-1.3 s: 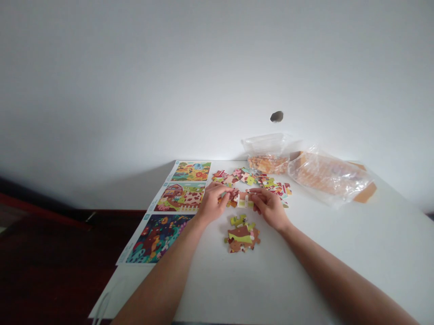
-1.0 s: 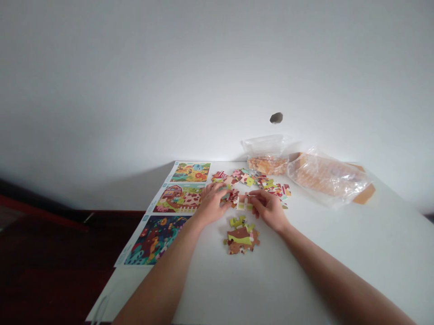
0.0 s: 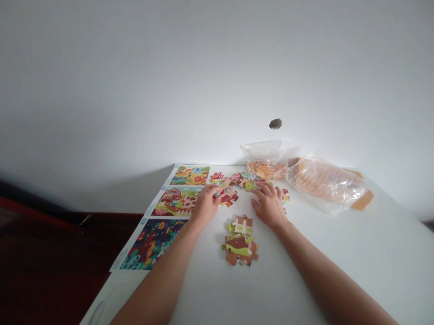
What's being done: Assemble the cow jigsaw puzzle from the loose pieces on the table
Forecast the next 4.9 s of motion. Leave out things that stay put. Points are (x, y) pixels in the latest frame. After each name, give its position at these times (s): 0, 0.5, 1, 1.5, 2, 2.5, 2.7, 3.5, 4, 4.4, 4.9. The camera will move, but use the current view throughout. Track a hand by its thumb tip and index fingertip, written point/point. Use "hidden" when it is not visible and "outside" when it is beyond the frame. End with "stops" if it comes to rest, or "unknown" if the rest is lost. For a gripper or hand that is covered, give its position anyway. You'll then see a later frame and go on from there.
brown puzzle piece with green stripe: (238, 246) (238, 246) (238, 246) (238, 246) (238, 249) (242, 269) stops
green puzzle piece with white fence: (244, 226) (244, 226) (244, 226) (244, 226) (243, 229) (248, 246) stops
pink cow leg puzzle piece: hidden hidden hidden hidden hidden hidden hidden (220, 212) (221, 222) stops
left hand: (218, 196)/(224, 190) (226, 202)/(227, 194) (231, 208)/(234, 205) (220, 202)/(227, 196) (228, 205)/(228, 195) (214, 194)/(217, 190) (207, 197)/(209, 198) (212, 202)/(219, 206) (210, 205)/(226, 195) (211, 201)/(219, 187) (223, 201)/(222, 195)
right hand: (255, 199)/(251, 192) (251, 202)/(249, 200) (250, 203)/(249, 198) (256, 210)/(245, 203) (237, 225)/(233, 217) (252, 214)/(250, 214) (256, 215)/(258, 215) (242, 219)/(241, 213) (239, 225)/(234, 216) (238, 221)/(235, 208) (241, 214)/(239, 201)

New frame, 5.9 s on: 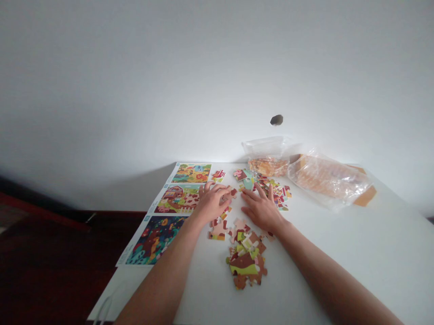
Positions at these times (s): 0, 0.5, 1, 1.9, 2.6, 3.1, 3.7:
brown puzzle piece with green stripe: (243, 265) (243, 265) (243, 265) (248, 234) (255, 207) (257, 196) (263, 204)
cow face puzzle piece: (218, 217) (221, 232) stops
pink cow leg puzzle piece: (217, 232) (211, 257) stops
pale pink spotted puzzle piece: hidden (233, 218) (232, 213) (230, 210) (235, 214) (236, 212) (238, 210)
left hand: (229, 199)/(232, 193) (232, 205)/(236, 202) (231, 206)/(235, 205) (221, 210)/(235, 212) (234, 219)/(240, 217) (254, 229)/(247, 219) (226, 196)/(231, 199)
right hand: (244, 207)/(240, 196) (269, 224)/(257, 212) (243, 253)/(240, 225) (254, 247)/(250, 229) (254, 205)/(257, 203) (261, 196)/(259, 194) (238, 238)/(232, 210)

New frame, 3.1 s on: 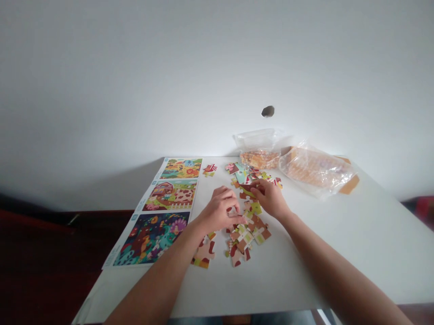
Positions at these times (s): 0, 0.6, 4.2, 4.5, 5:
brown puzzle piece with green stripe: (248, 190) (256, 196) stops
cow face puzzle piece: (213, 227) (213, 227) (213, 227) (213, 227) (214, 218)
pink puzzle piece with brown spots: hidden hidden (238, 224) (238, 224) (233, 208)
left hand: (246, 222)/(239, 212) (217, 191)/(222, 194) (208, 159)/(207, 155) (222, 194)/(225, 195) (222, 228)/(219, 215)
right hand: (253, 189)/(251, 188) (230, 232)/(224, 204) (209, 295)/(201, 284) (242, 236)/(241, 206) (241, 208)/(241, 201)

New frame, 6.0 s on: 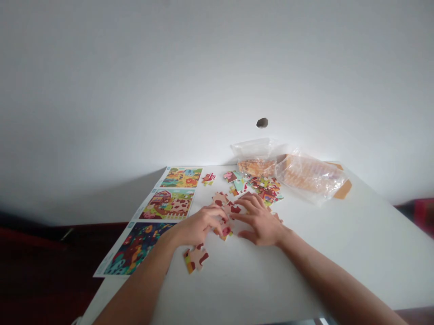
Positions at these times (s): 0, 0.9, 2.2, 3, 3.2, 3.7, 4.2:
cow face puzzle piece: (224, 229) (232, 242) stops
pink cow leg puzzle piece: (196, 258) (206, 247) (205, 230) (205, 230) hidden hidden hidden
left hand: (212, 223)/(223, 237) (209, 230)/(210, 229) (213, 204)/(221, 194) (212, 215)/(219, 203) (223, 226)/(227, 207) (224, 227)/(230, 208) (227, 230)/(231, 211)
right hand: (239, 237)/(230, 217) (246, 220)/(243, 216) (244, 221)/(241, 210) (269, 197)/(264, 196) (276, 197)/(272, 195) (268, 207)/(264, 202) (276, 211)/(280, 209)

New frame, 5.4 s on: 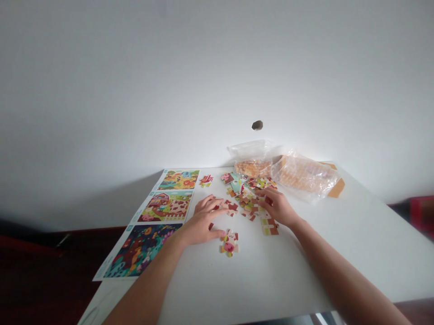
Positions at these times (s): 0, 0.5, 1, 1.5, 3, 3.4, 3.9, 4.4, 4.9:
cow face puzzle piece: (229, 244) (229, 244) (229, 253) (228, 251) (224, 237) (225, 237) (225, 237) (225, 237) (225, 233)
pink puzzle piece with brown spots: (231, 209) (231, 209) (234, 213) (232, 210) (226, 206) (226, 206) (226, 206) (226, 210) (226, 221)
cow body puzzle piece: hidden (249, 214) (248, 213) (248, 213) (245, 227) (245, 229) (252, 224) (246, 220) (244, 223)
left hand: (224, 235)/(230, 211) (225, 240)/(232, 215) (225, 249)/(234, 220) (224, 248)/(233, 217) (229, 240)/(237, 226) (210, 213)/(223, 207) (210, 210)/(217, 201) (223, 227)/(234, 215) (220, 225)/(230, 216)
right hand: (259, 201)/(255, 194) (257, 208)/(249, 194) (253, 203)/(250, 193) (252, 210)/(247, 200) (269, 228)/(260, 216) (247, 236)/(241, 221) (250, 230)/(242, 223) (243, 224)/(237, 215) (245, 230)/(239, 224)

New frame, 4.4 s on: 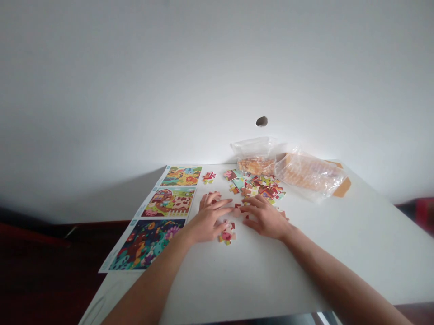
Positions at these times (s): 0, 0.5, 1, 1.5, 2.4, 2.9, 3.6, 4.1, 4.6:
pink puzzle piece with brown spots: (229, 207) (229, 217) (229, 219) (230, 220) (234, 223) stops
brown and green fence puzzle piece: hidden hidden hidden hidden hidden (265, 214) (261, 218) stops
left hand: (226, 224)/(236, 212) (222, 221)/(232, 212) (228, 222)/(232, 218) (228, 222)/(233, 219) (227, 225)/(235, 227) (228, 236)/(237, 229) (227, 238)/(234, 229) (229, 236)/(234, 229) (230, 233)/(234, 232)
right hand: (246, 221)/(239, 212) (248, 227)/(241, 221) (246, 230)/(239, 221) (244, 231)/(237, 223) (257, 211)/(253, 212) (266, 225)/(262, 208) (260, 222)/(256, 218) (263, 219)/(259, 208) (255, 217)/(260, 212)

